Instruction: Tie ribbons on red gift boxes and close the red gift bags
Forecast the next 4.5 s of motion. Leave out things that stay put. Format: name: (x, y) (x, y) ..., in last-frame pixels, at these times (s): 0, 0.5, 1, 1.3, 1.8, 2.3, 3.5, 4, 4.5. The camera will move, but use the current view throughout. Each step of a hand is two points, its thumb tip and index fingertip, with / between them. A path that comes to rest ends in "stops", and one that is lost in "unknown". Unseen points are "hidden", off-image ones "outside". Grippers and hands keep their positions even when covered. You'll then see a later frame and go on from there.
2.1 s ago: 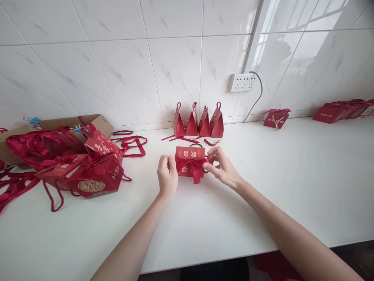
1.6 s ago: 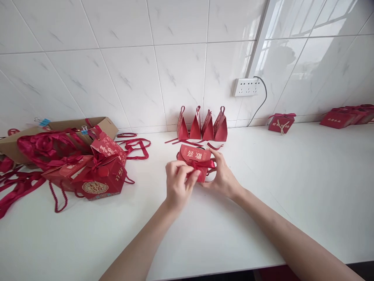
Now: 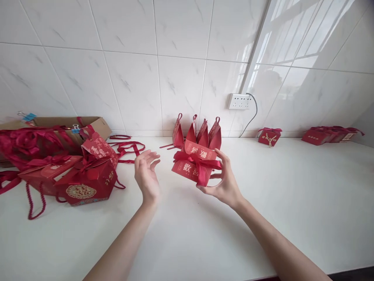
left hand: (145, 158)/(152, 153) (179, 165)/(175, 164) (194, 172)/(182, 160) (183, 164)/(175, 167) (185, 164)/(179, 167) (193, 178)/(201, 180) (169, 162)/(171, 171) (186, 167)/(187, 172) unknown

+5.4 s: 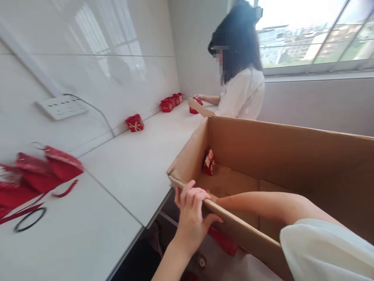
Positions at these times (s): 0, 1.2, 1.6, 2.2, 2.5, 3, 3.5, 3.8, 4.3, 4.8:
red gift box with round gold emblem and ribbon bow: hidden hidden hidden outside (5, 249) outside outside outside outside outside
left hand: (221, 210)/(209, 197) (38, 267)/(37, 262) (46, 270)/(49, 266) outside/(18, 267) outside outside outside outside outside outside

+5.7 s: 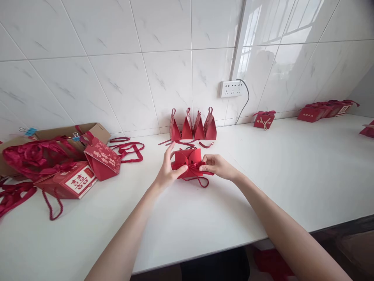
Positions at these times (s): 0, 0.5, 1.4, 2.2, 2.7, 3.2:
red gift box with round gold emblem and ribbon bow: (188, 164) (188, 165) (187, 164) (227, 139) outside hidden
left hand: (186, 165)/(176, 144) (191, 168)/(177, 150) (192, 165)/(178, 152) (181, 161)/(183, 163) (243, 195)/(245, 199) outside
right hand: (197, 169)/(206, 168) (198, 170)/(204, 164) (201, 184)/(199, 152) (230, 136)/(211, 138) unknown

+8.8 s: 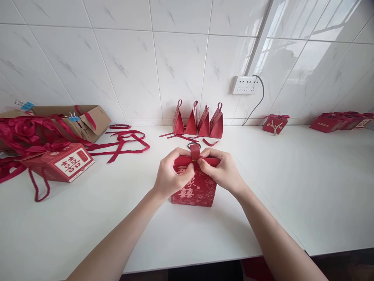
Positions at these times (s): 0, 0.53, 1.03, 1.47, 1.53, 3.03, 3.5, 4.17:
left hand: (194, 165)/(193, 160) (195, 161)/(192, 159) (193, 158)/(192, 157) (194, 156)/(195, 161) (194, 157)/(195, 163) (194, 162)/(192, 163) stops

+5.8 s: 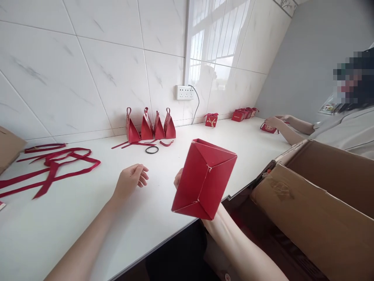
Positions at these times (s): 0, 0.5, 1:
red floral gift bag with loop handle: (204, 180) (207, 186) (201, 208)
left hand: (144, 166)/(147, 173) (146, 169)/(149, 176) (151, 172)/(151, 179)
right hand: (192, 162)/(188, 179) (204, 167)/(192, 182) (222, 159)/(211, 165)

